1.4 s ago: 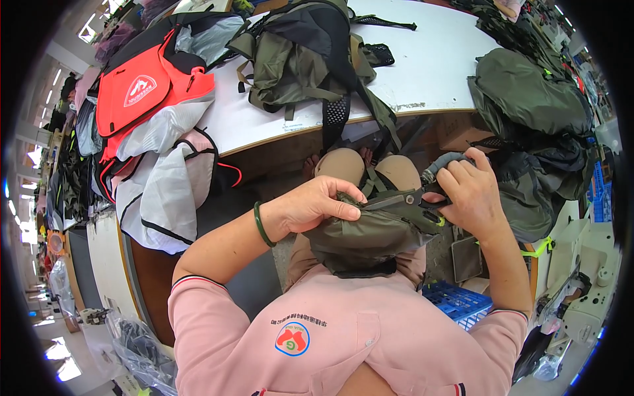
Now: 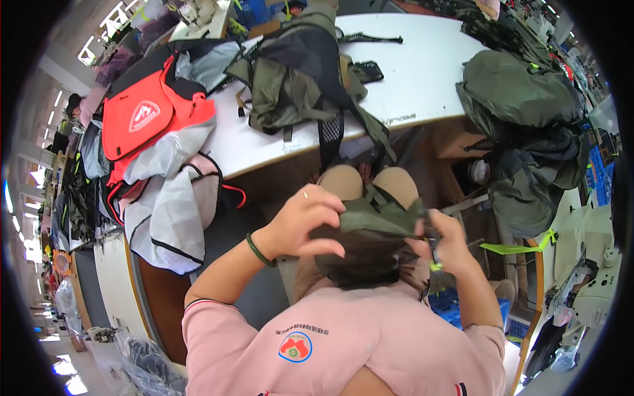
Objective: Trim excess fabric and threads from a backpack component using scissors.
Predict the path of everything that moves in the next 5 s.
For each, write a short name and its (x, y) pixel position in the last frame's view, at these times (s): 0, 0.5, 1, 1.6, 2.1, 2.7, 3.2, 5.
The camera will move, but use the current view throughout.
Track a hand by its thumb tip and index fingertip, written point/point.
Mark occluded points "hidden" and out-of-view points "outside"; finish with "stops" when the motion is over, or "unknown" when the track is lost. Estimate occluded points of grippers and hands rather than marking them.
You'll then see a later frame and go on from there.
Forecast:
scissors with wrapped handles and neon tie: (431, 236) (544, 364) (579, 312) (405, 184) (411, 175) (435, 188) (444, 216) (456, 193)
olive green backpack component: (365, 238) (487, 290) (476, 329) hidden hidden hidden hidden hidden
olive green backpack component: (307, 61) (338, 41) (297, 40) (363, 238) (364, 235) (390, 230) (364, 242) (375, 220)
left hand: (343, 243)/(334, 228) (314, 24)/(305, 37) (346, 101)/(357, 86) (371, 265)/(383, 255) (377, 199)/(370, 171) (278, 134)/(281, 123) (379, 220)/(362, 195) (380, 203)/(381, 196)
right hand: (411, 245)/(422, 231) (534, 345)/(542, 341) (570, 307)/(569, 302) (387, 204)/(399, 192) (389, 187)/(404, 177) (412, 212)/(426, 193) (411, 235)/(421, 229) (420, 207)/(435, 200)

